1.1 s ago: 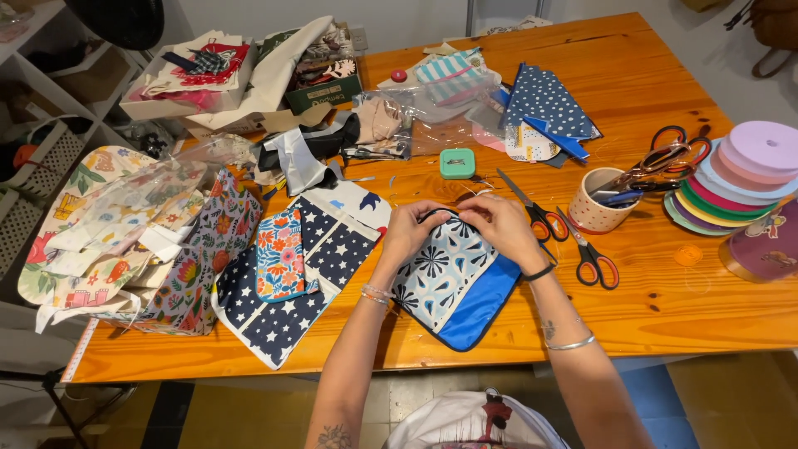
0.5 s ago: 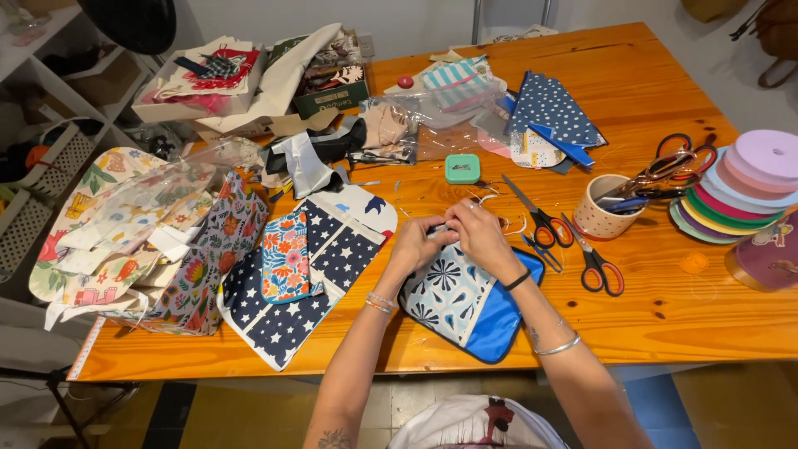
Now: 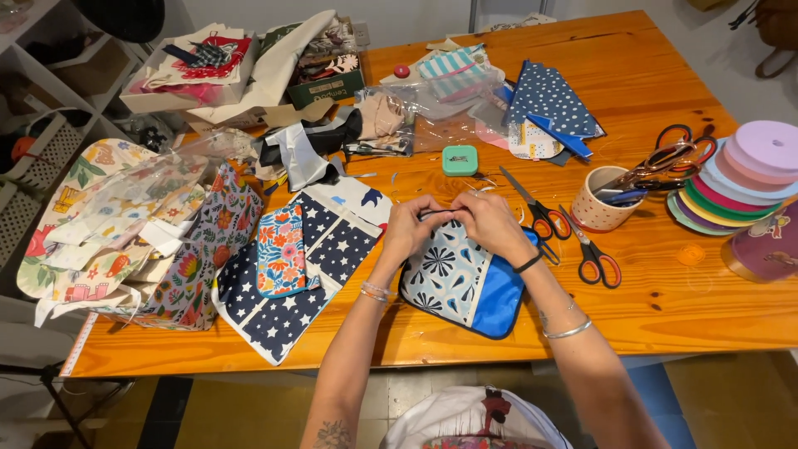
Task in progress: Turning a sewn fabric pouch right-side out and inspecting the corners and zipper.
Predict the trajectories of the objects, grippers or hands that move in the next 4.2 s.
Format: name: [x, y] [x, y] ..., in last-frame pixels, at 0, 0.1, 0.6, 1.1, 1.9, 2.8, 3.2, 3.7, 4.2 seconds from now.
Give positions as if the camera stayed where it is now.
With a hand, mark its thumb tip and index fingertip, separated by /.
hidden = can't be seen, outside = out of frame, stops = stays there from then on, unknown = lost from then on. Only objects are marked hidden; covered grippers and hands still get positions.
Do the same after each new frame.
blue and floral patterned zipper pouch: [465, 277] [463, 273] [448, 266] [449, 266] [466, 279] [465, 274] [474, 281] stops
left hand: [454, 215]/[448, 212] [443, 215]/[437, 214] [437, 211]/[436, 216] [439, 221]/[431, 224] [452, 205]/[454, 204] [455, 208]/[452, 202] [451, 217]/[448, 205] [461, 218]/[452, 211] [451, 219]/[452, 209]
right hand: [453, 211]/[457, 213] [462, 211]/[465, 214] [470, 210]/[471, 212] [479, 200]/[483, 205] [462, 201]/[461, 198] [458, 201]/[454, 201] [460, 204]/[462, 206] [459, 207]/[460, 210] [460, 221]/[460, 204]

